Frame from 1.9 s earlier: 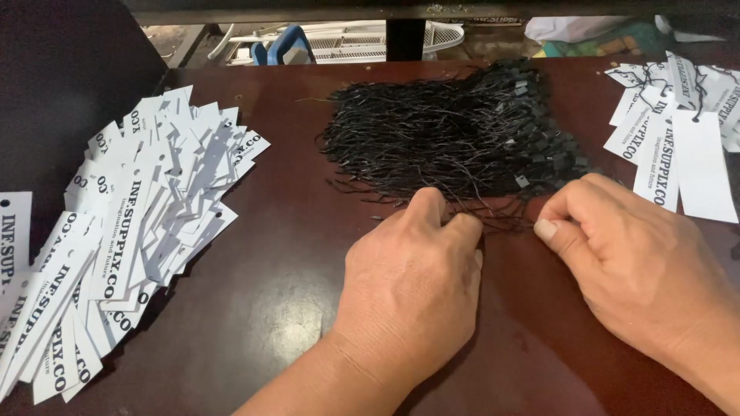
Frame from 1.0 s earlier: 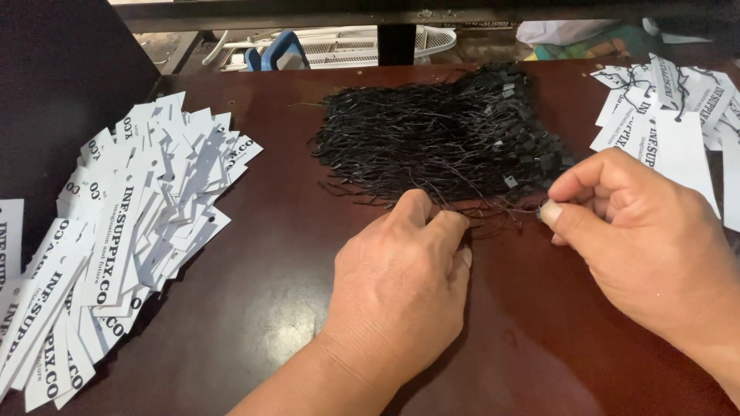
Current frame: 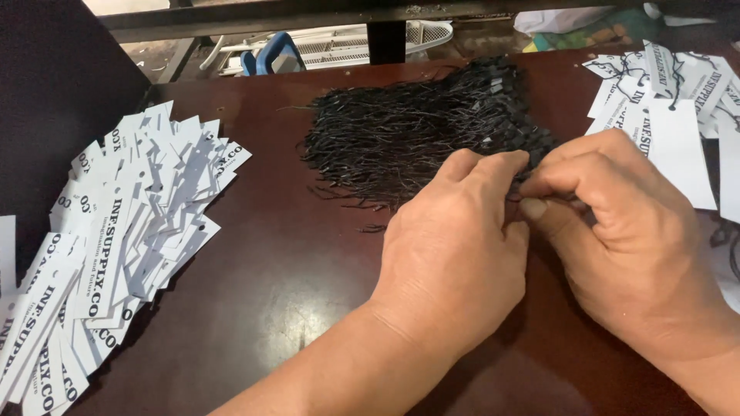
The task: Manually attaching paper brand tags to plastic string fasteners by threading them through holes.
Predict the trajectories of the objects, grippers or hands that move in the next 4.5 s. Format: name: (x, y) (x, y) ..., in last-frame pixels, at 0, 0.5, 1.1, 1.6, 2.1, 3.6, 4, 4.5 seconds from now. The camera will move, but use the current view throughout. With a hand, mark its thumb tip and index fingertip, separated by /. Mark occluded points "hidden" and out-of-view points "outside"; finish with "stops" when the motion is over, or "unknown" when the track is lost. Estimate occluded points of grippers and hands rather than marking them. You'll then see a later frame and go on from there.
black string fastener: (518, 199) (539, 184) (572, 140) (489, 206) (388, 235) (315, 236) (345, 238) (358, 231)
left hand: (512, 227)/(520, 161) (497, 203)/(485, 145) (473, 145)/(477, 163) (358, 197)/(373, 200) (341, 245)/(348, 249) (305, 214)/(299, 239) (329, 255)/(339, 235) (347, 236)/(335, 253)
right hand: (539, 198)/(529, 191) (577, 165)/(585, 160) (666, 151)/(662, 148) (621, 200)/(610, 192) (390, 273)/(359, 213) (317, 246)/(316, 250) (349, 212)/(352, 227) (362, 202)/(362, 203)

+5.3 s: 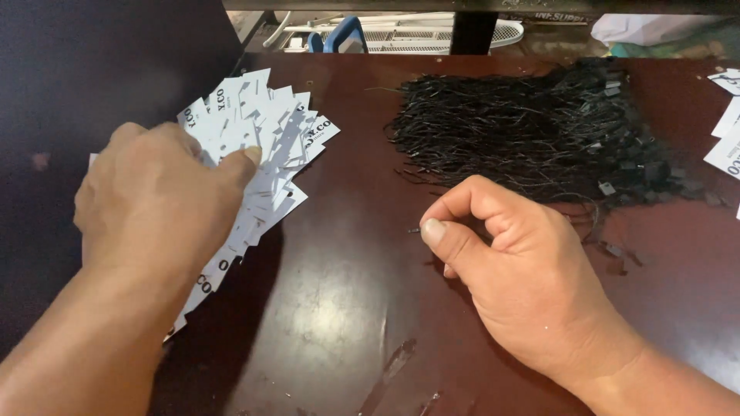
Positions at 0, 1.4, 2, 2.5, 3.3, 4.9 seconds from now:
black string fastener: (421, 231) (442, 211) (442, 209) (444, 212) (438, 202) outside
white paper brand tag: hidden (441, 281) (449, 287) (439, 286) (466, 290) outside
left hand: (251, 148)/(200, 171) (426, 237)/(458, 215) (423, 211)/(442, 222) (419, 223)/(439, 208) (396, 172)/(399, 199) (384, 183)/(389, 193)
right hand: (431, 229)/(430, 244) (445, 211)/(445, 222) (446, 215)/(444, 238) (450, 211)/(446, 240) (468, 218)/(440, 208) outside

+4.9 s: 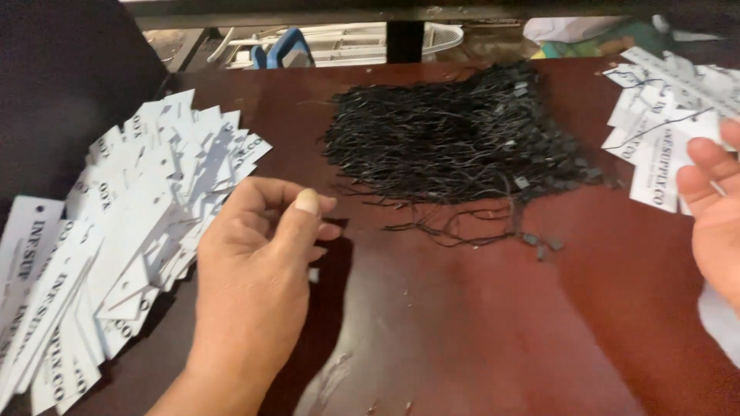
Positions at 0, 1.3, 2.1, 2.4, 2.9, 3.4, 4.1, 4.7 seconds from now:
black string fastener: (480, 235) (480, 235) (480, 235) (475, 233) (562, 200) (592, 176) (578, 143) (569, 248)
left hand: (309, 197)/(316, 206) (317, 207)/(323, 216) (311, 200)/(316, 209) (352, 232)/(350, 243) (545, 225)/(539, 172) (569, 195)/(582, 173) (456, 117)/(453, 130) (457, 221)/(452, 232)
right hand: outside outside (555, 233)/(540, 209) (541, 244)/(532, 235) (570, 194)/(577, 210) (585, 184)/(602, 176) (671, 181)/(668, 165) (677, 260)/(649, 246)

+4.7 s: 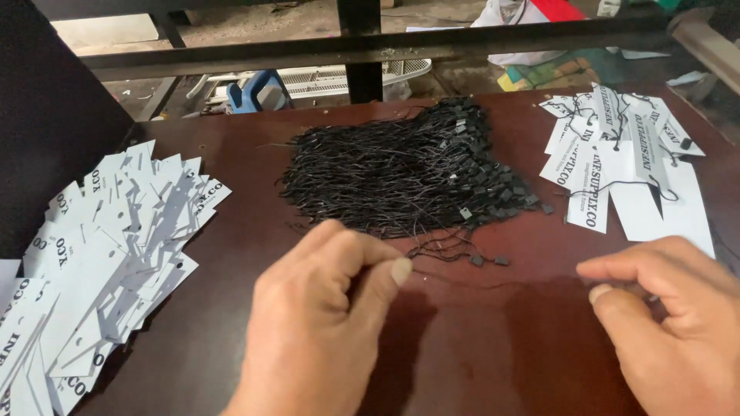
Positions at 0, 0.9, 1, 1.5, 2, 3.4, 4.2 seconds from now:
black string fastener: (497, 283) (429, 313) (425, 316) (411, 263) (334, 269) (344, 266) (429, 256)
white paper brand tag: (76, 287) (76, 287) (76, 287) (76, 287) (86, 272) outside (410, 308)
left hand: (398, 261)/(396, 271) (415, 295)/(419, 264) (414, 302)/(421, 263) (237, 278)/(230, 256) (121, 291)/(78, 277) (139, 233)/(162, 191) (400, 247)/(396, 263)
right hand: (608, 284)/(583, 271) (430, 312)/(426, 313) (427, 320)/(427, 322) (423, 273)/(424, 291) (348, 276)/(353, 295) (355, 275)/(358, 292) (433, 270)/(432, 280)

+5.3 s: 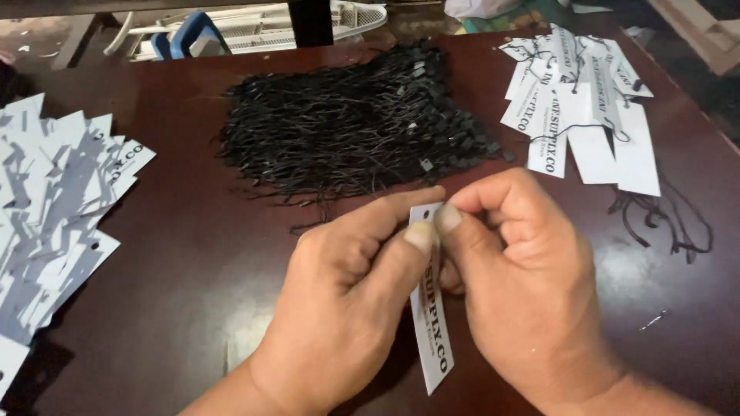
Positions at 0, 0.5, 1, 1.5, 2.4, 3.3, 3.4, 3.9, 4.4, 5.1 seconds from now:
black string fastener: (441, 211) (462, 206) (468, 207) (453, 211) (460, 215) (456, 217) (454, 219) (463, 214) (456, 228) (409, 195)
white paper brand tag: (431, 300) (425, 289) (423, 290) (439, 299) (446, 310) (422, 286) (423, 286) (438, 306) (457, 342) (501, 277)
left hand: (429, 226)/(448, 199) (441, 225)/(442, 221) (439, 223)/(445, 219) (432, 231)/(452, 226) (434, 229)/(453, 221) (424, 230)/(442, 215) (427, 233)/(446, 219) (447, 264)/(461, 234) (431, 240)/(423, 260) (278, 155)/(296, 183)
right hand: (451, 211)/(452, 222) (460, 214)/(465, 217) (469, 211)/(474, 212) (458, 224)/(460, 235) (469, 225)/(464, 245) (468, 219)/(467, 228) (464, 220)/(468, 228) (472, 221)/(469, 235) (462, 236)/(447, 256) (501, 231)/(500, 223)

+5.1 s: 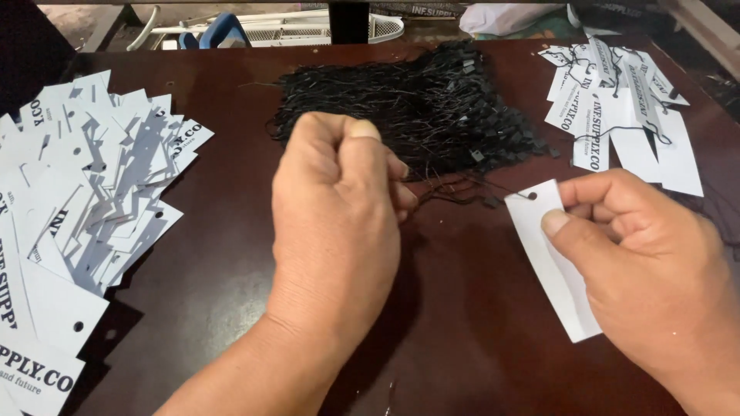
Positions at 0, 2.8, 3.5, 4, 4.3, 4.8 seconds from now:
black string fastener: (474, 176) (651, 97) stops
white paper brand tag: (558, 261) (668, 122) stops
black string fastener: hidden (455, 191) (455, 191) (475, 188) (482, 191) (479, 193)
left hand: (361, 127)/(376, 155) (375, 150)/(381, 160) (377, 147)/(380, 169) (447, 202)/(435, 216) (446, 206)/(436, 219) (447, 218)/(441, 226)

